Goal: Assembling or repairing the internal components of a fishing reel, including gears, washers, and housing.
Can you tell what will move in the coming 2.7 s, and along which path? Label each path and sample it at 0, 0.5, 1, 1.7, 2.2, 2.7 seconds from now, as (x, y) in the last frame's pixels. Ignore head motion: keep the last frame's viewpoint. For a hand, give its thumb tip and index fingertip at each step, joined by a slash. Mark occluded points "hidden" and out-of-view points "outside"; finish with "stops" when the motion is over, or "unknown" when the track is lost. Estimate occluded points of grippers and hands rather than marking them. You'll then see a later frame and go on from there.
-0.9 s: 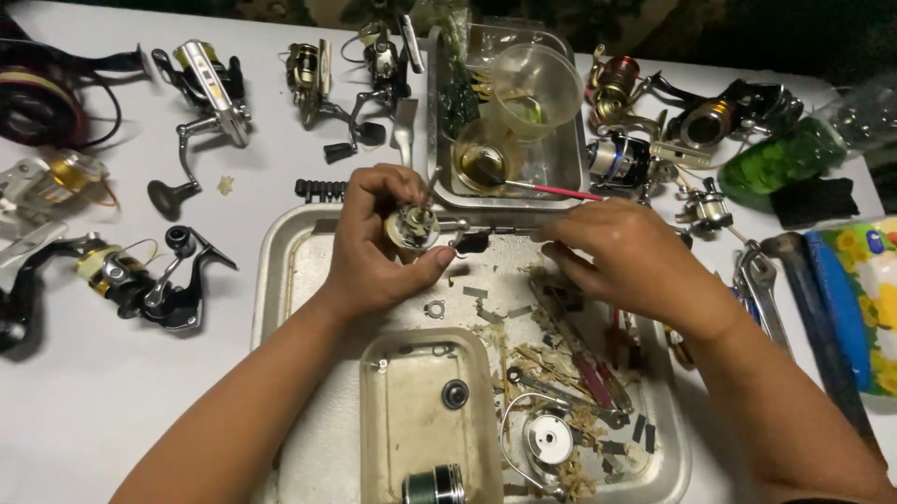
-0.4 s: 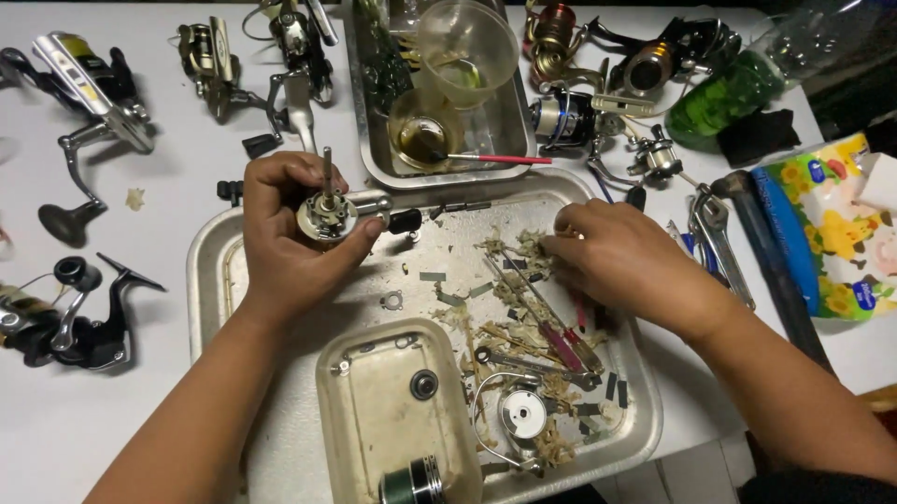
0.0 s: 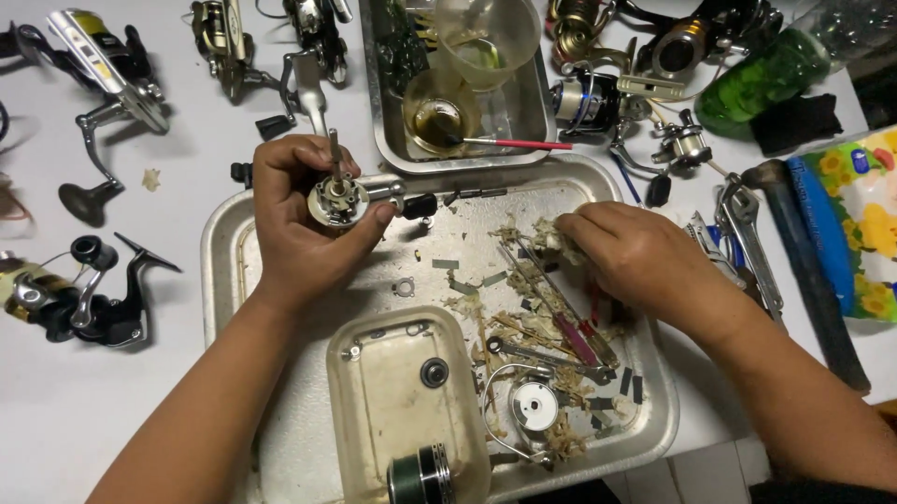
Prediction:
partly disassembled fishing reel body: (338, 202) (329, 198) (332, 205) (338, 212) (350, 219) (349, 217)
thin wooden stick: hidden hidden hidden (552, 330) (606, 150) (429, 128)
left hand: (387, 205)/(318, 170) (373, 199)/(310, 164) (376, 205)/(310, 171) (389, 218)/(321, 168) (397, 225)/(349, 177) (394, 226)/(348, 173)
right hand: (579, 243)/(567, 231) (585, 236)/(569, 197) (535, 340)/(548, 337) (543, 336)/(548, 331) (577, 203)/(570, 183) (414, 158)/(421, 131)

